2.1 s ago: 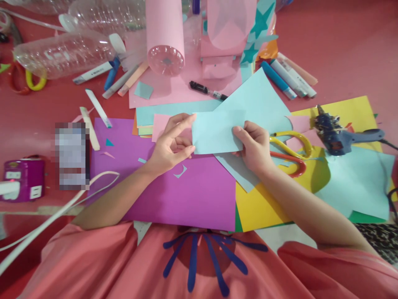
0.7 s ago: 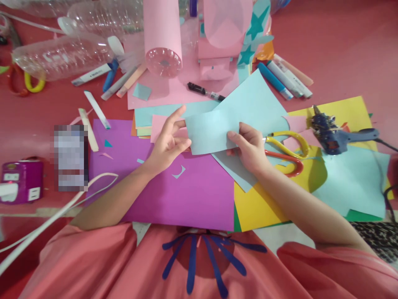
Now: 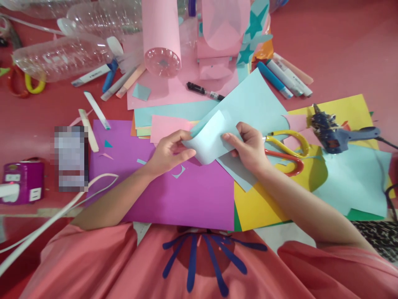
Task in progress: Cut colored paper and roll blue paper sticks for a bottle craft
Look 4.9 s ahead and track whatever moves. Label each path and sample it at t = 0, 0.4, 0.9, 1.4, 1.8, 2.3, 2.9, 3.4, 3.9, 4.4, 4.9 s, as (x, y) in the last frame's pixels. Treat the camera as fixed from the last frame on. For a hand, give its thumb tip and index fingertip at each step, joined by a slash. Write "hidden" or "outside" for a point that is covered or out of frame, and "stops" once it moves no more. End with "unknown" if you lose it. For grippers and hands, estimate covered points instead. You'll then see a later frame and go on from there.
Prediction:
small light blue paper piece: (210, 138) (209, 144) (201, 156) (199, 139) (192, 128) (194, 128) (201, 135) (204, 136) stops
large scissors with yellow and red handles: (272, 147) (272, 147) (272, 147) (272, 147) (265, 143) (271, 143) (271, 152) (263, 152) (262, 152) stops
left hand: (196, 151)/(188, 146) (189, 141)/(169, 158) (198, 150)/(187, 165) (192, 144)/(198, 134) (187, 138)/(189, 120) (188, 140)/(190, 122) (189, 149)/(196, 129) (192, 151)/(199, 132) stops
right hand: (221, 133)/(241, 142) (227, 127)/(232, 144) (231, 126)/(235, 142) (264, 112)/(256, 121) (275, 156)/(271, 132) (275, 150)/(267, 143) (262, 167)/(263, 149) (256, 168)/(255, 150) (255, 168)/(254, 150) (257, 170)/(255, 151) (252, 168)/(252, 152)

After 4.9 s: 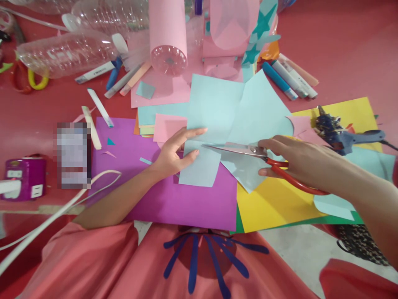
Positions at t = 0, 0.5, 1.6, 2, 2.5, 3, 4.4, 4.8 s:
small light blue paper piece: (208, 136) (209, 138) (211, 140) (211, 140) (211, 140) (210, 140) (218, 161) (205, 151)
large scissors with yellow and red handles: (264, 154) (257, 154) (252, 155) (253, 156) (254, 154) (251, 155) (267, 144) (268, 142)
left hand: (196, 152)/(206, 132) (197, 153)/(208, 133) (198, 153)/(208, 132) (199, 154)/(208, 132) (199, 155)/(210, 133) (199, 155)/(209, 133) (205, 159)/(211, 144) (198, 140)/(192, 126)
right hand: (256, 169)/(255, 153) (250, 171)/(249, 156) (244, 168)/(245, 156) (245, 170)/(244, 157) (245, 169)/(245, 155) (243, 169)/(241, 156) (238, 148)/(233, 135) (210, 139)/(216, 140)

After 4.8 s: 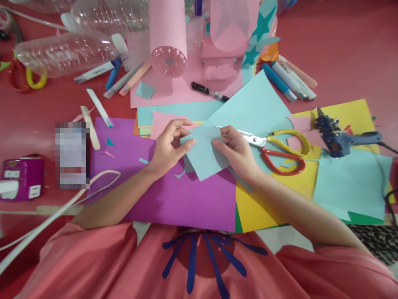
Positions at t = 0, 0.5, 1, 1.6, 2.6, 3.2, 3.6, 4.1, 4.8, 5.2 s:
small light blue paper piece: (205, 152) (203, 159) (203, 160) (205, 162) (204, 161) (203, 158) (202, 158) (205, 160) (208, 162) (207, 165)
left hand: (197, 141)/(192, 127) (198, 144)/(203, 142) (195, 145)/(206, 144) (207, 150)/(204, 144) (203, 145)/(203, 144) (198, 143)/(200, 139) (191, 141)/(200, 141) (197, 146)/(206, 142) (204, 145)/(203, 144) (207, 149)/(205, 149)
right hand: (210, 140)/(215, 141) (210, 144)/(204, 144) (208, 144)/(200, 145) (206, 149)/(202, 147) (208, 145)/(206, 146) (213, 142)/(213, 142) (217, 140)/(213, 141) (209, 145)/(205, 144) (209, 145)/(205, 146) (207, 149)/(203, 151)

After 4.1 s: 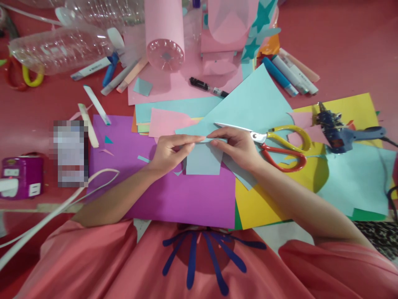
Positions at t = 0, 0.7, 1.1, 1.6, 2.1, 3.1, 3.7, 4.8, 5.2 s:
left hand: (195, 143)/(204, 138) (203, 142)/(202, 141) (205, 146)/(204, 146) (202, 140)/(200, 142) (200, 140)/(201, 140) (198, 143)/(204, 140) (203, 144)/(204, 141) (199, 146)/(206, 142) (198, 147)/(207, 145)

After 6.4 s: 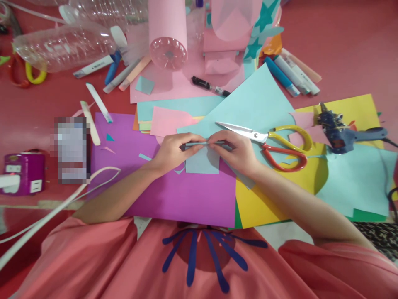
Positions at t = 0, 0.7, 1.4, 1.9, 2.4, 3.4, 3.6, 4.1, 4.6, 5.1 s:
right hand: (211, 145)/(206, 148) (209, 143)/(208, 147) (210, 143)/(209, 146) (209, 145)/(208, 147) (209, 142)/(210, 144) (209, 140)/(210, 140) (208, 140)/(209, 143) (209, 142)/(207, 145) (209, 143)/(207, 142) (211, 141)/(217, 153)

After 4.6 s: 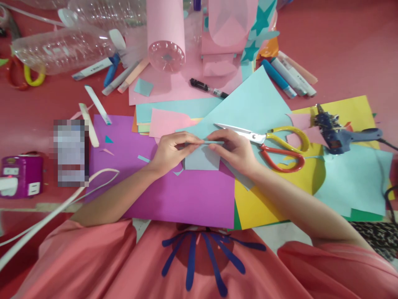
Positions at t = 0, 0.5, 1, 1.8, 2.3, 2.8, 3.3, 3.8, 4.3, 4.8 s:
right hand: (208, 145)/(206, 144) (209, 143)/(216, 154) (207, 146)/(209, 155) (212, 142)/(219, 155) (209, 143)/(216, 154) (207, 143)/(211, 153) (209, 143)/(219, 155) (204, 146)/(211, 154) (204, 146)/(210, 156) (205, 146)/(209, 151)

